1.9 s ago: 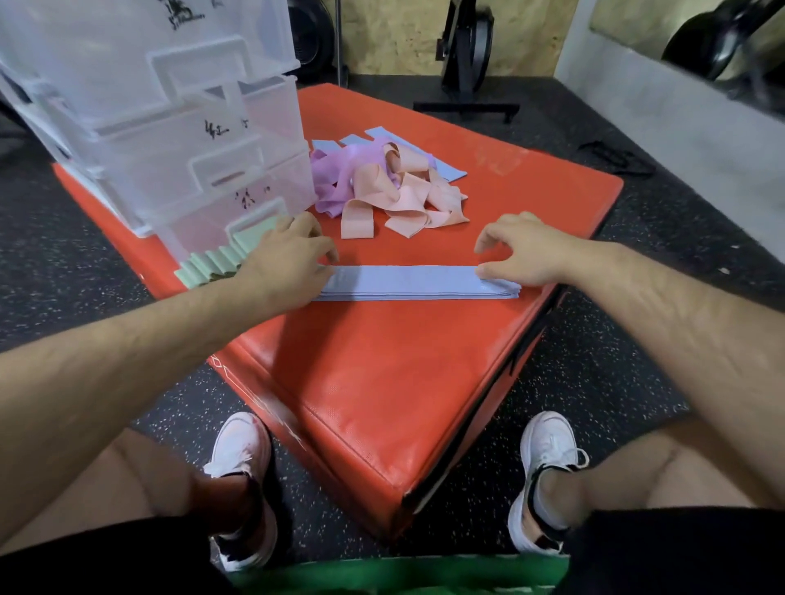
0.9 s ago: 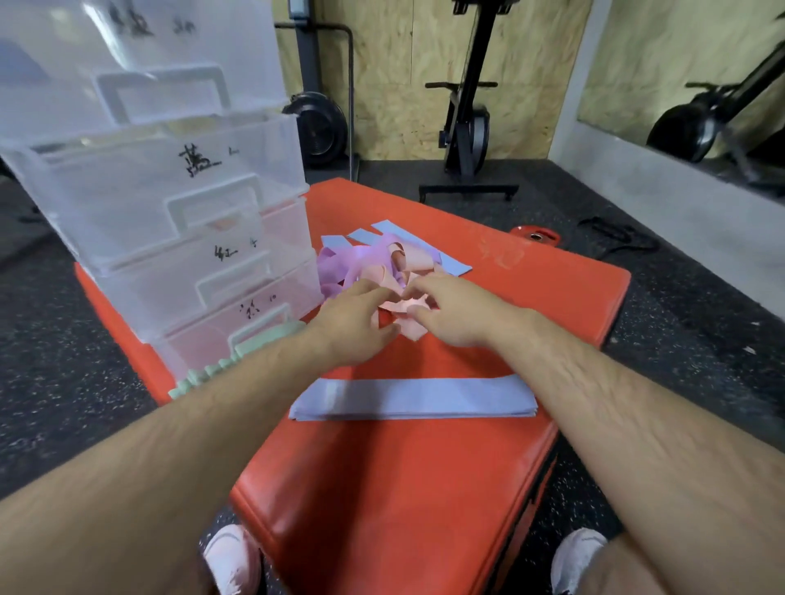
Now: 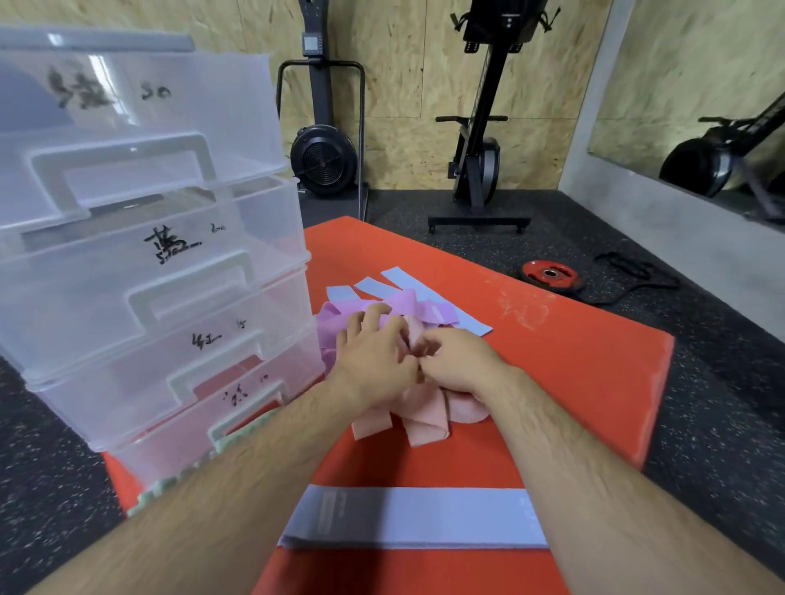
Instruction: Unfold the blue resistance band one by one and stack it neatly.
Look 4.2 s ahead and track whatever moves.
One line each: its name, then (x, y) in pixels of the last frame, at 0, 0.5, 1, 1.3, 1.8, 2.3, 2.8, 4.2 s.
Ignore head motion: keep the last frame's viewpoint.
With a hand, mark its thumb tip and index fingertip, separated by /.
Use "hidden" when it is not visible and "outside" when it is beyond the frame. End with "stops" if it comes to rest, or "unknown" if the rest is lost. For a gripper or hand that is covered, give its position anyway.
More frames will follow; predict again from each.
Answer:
blue resistance band: (435, 298) (434, 297) (441, 295) (461, 302) (521, 292) (518, 331) (488, 357) (439, 491)
blue resistance band: (375, 288) (409, 298) (408, 298) (418, 276) (422, 211) (419, 319) (403, 386) (403, 386)
blue resistance band: (342, 294) (337, 290) (378, 258) (408, 233) (473, 181) (446, 320) (454, 393) (454, 393)
left hand: (408, 362)/(406, 340) (386, 293)/(377, 283) (385, 298)/(375, 297) (401, 258)/(404, 264) (433, 143)/(435, 153) (426, 246)/(432, 255) (483, 288)/(488, 279) (309, 471)/(315, 449)
right hand: (420, 365)/(414, 361) (486, 333)/(468, 323) (471, 335)/(462, 327) (496, 324)/(480, 314) (532, 239)/(523, 218) (529, 253)/(521, 249) (488, 293)/(488, 286) (564, 476)/(554, 466)

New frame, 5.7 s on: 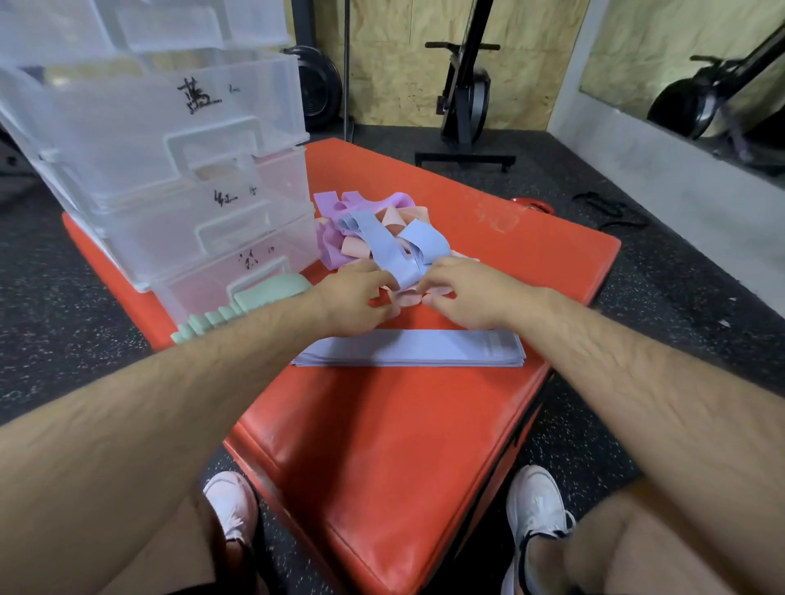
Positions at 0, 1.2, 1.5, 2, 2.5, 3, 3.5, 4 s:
blue resistance band: (385, 248) (388, 205) (391, 214) (389, 233) (369, 225) (362, 230) (390, 250) (410, 338)
left hand: (400, 312)/(391, 296) (381, 186)/(356, 173) (391, 199)/(378, 170) (383, 198)/(380, 199) (361, 208)/(366, 199) (327, 200)/(339, 189) (302, 230)/(308, 219) (306, 321)/(319, 314)
right hand: (426, 299)/(418, 302) (413, 201)/(410, 159) (415, 180)/(416, 156) (400, 204)/(397, 205) (385, 203)/(386, 203) (374, 248)/(383, 242) (476, 265)/(483, 268) (511, 328)/(503, 321)

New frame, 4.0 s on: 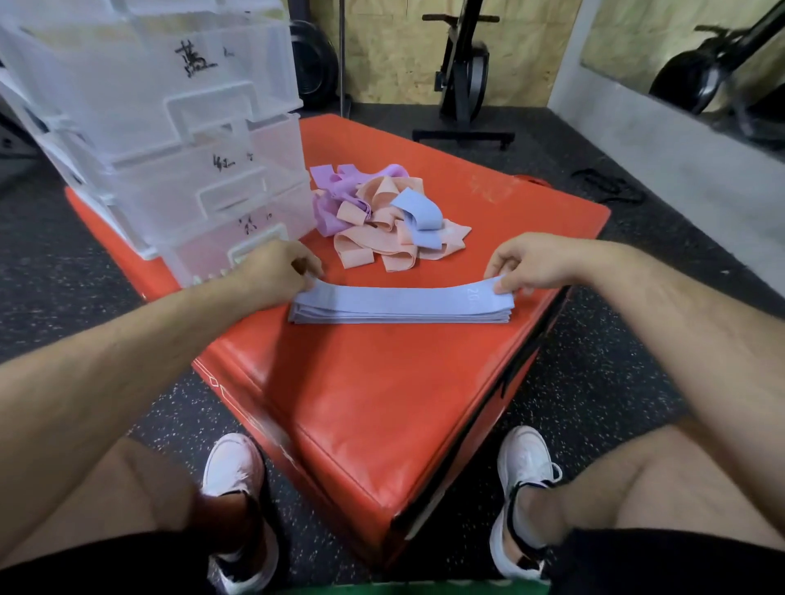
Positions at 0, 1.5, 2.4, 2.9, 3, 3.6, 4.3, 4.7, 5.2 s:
blue resistance band: (420, 215) (408, 193) (407, 143) (388, 152) (387, 166) (374, 175) (363, 168) (378, 177) (400, 279)
left hand: (304, 283)/(316, 277) (416, 244)/(404, 239) (405, 167)/(397, 155) (378, 131)/(375, 138) (387, 150)/(378, 154) (391, 175)/(375, 148) (359, 138)/(357, 144) (300, 137)/(298, 145) (306, 269)/(309, 253)
right hand: (499, 288)/(491, 283) (423, 228)/(415, 228) (430, 119)/(422, 101) (408, 178)/(411, 133) (409, 150)/(428, 110) (400, 160)/(399, 147) (382, 215)/(386, 206) (442, 220)/(446, 222) (489, 274)/(484, 266)

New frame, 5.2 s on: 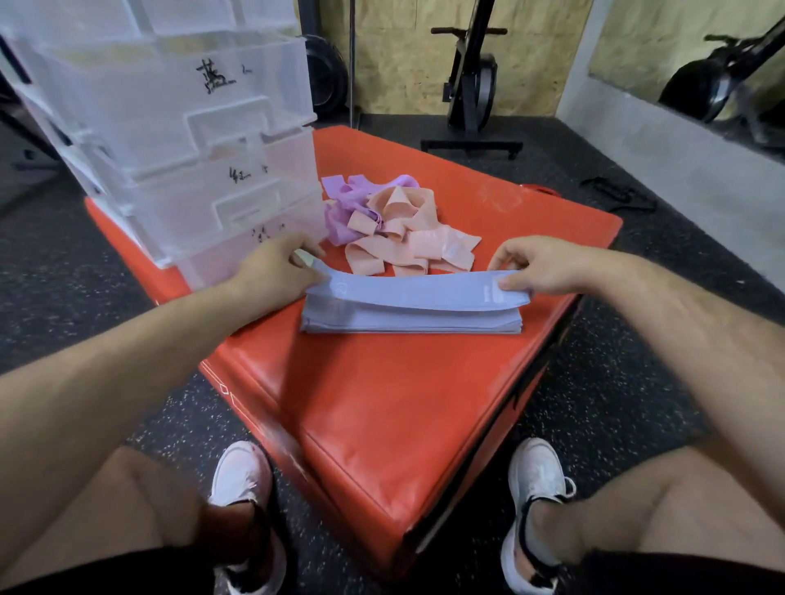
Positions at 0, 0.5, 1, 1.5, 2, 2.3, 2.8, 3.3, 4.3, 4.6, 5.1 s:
stack of blue resistance bands: (411, 320) (411, 320) (415, 317) (416, 315) (421, 316) (459, 317) (459, 314) (424, 316) (401, 283) (391, 239) (334, 211)
blue resistance band: (413, 291) (411, 311) (415, 312) hidden hidden hidden hidden hidden hidden hidden hidden
pile of pink resistance bands: (407, 236) (407, 236) (407, 236) (407, 236) (407, 236) (407, 236) (407, 236) (407, 236) (407, 236) (407, 236) (418, 216)
left hand: (317, 279)/(321, 263) (343, 305)/(340, 289) (372, 335)/(386, 309) (421, 340)/(427, 314) (423, 343)/(429, 317) (456, 343)/(465, 316) (422, 320)/(417, 302) (387, 327)/(398, 267) (421, 279)/(423, 218) (405, 239)/(406, 189) (344, 203)/(333, 159)
right hand: (500, 284)/(495, 277) (486, 312)/(470, 292) (463, 337)/(444, 301) (501, 305)/(510, 306) (496, 312)/(499, 311) (536, 289)/(540, 284) (465, 283)/(466, 277) (389, 295)/(401, 290) (430, 267)/(420, 230) (412, 203)/(405, 167) (353, 236)/(356, 212)

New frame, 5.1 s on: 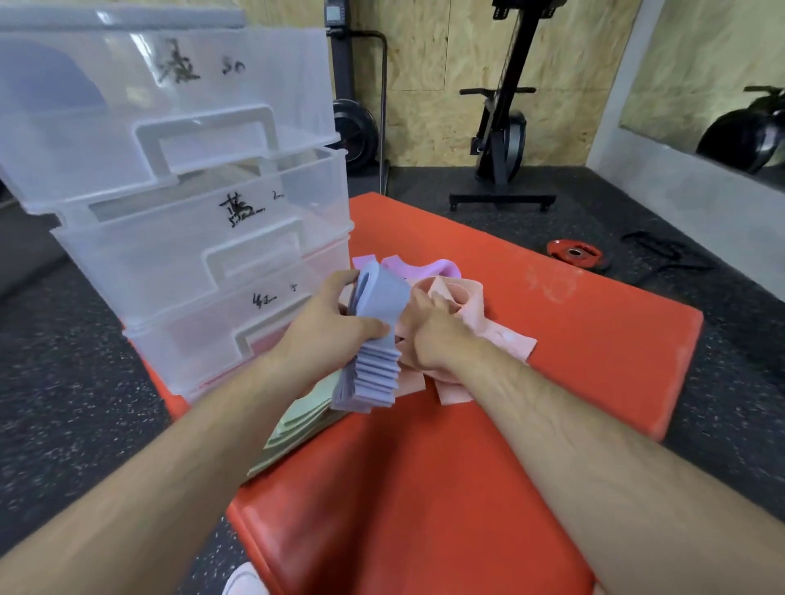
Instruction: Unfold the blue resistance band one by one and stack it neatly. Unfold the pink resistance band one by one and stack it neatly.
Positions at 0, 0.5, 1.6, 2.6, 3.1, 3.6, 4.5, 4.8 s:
stack of blue resistance bands: (372, 336) (369, 319) (407, 324) (382, 336) (386, 331) (396, 338) stops
pink resistance band: hidden hidden hidden hidden hidden (512, 360) (545, 369) (539, 356)
pink resistance band: hidden hidden hidden hidden hidden (485, 365) (429, 427) (429, 427)
pile of pink resistance bands: (466, 325) (469, 344) (517, 328) stops
pile of purple resistance bands: (411, 269) (413, 281) (455, 290) stops
left hand: (384, 327)/(372, 274) (367, 320)/(354, 272) (405, 311)/(394, 284) (368, 350)/(369, 352) (390, 349)/(391, 344) (475, 352)/(484, 332) (562, 323)/(544, 282) (568, 330)/(553, 281)
right hand: (389, 344)/(392, 310) (418, 310)/(415, 304) (407, 329)/(402, 305) (384, 341)/(383, 316) (406, 332)/(400, 338) (533, 359)/(510, 352) (577, 254)/(569, 252) (574, 244)/(558, 238)

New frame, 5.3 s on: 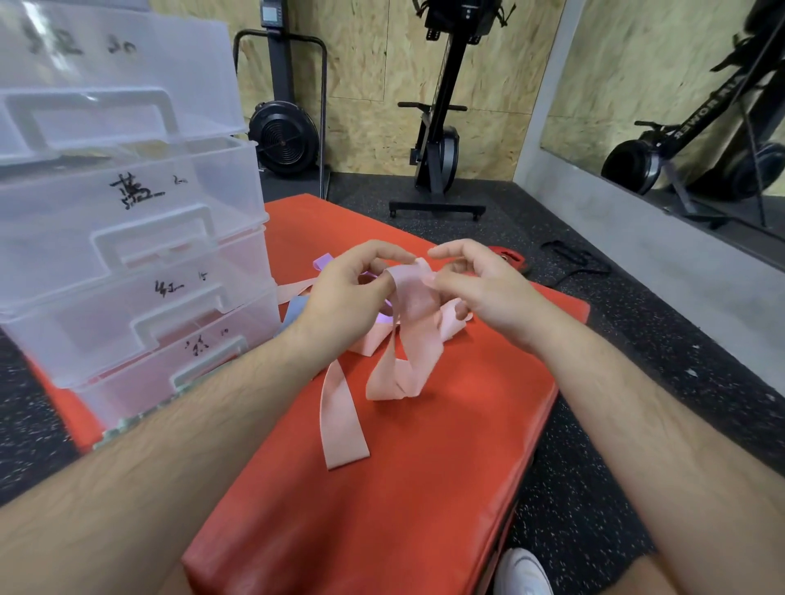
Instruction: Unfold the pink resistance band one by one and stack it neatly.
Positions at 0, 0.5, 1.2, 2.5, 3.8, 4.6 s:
pink resistance band: (415, 329) (392, 332) (385, 398) (377, 463) stops
pink resistance band: (340, 399) (340, 399) (340, 399) (348, 404) (373, 352) (371, 356)
left hand: (390, 279)/(410, 260) (395, 278)/(395, 269) (258, 364)/(255, 368) (324, 377)/(350, 376) (366, 330)/(362, 329) (297, 308)/(290, 320)
right hand: (426, 279)/(425, 258) (398, 291)/(404, 291) (444, 416)/(453, 406) (376, 398)/(371, 394) (376, 327)/(374, 337) (417, 379)/(438, 368)

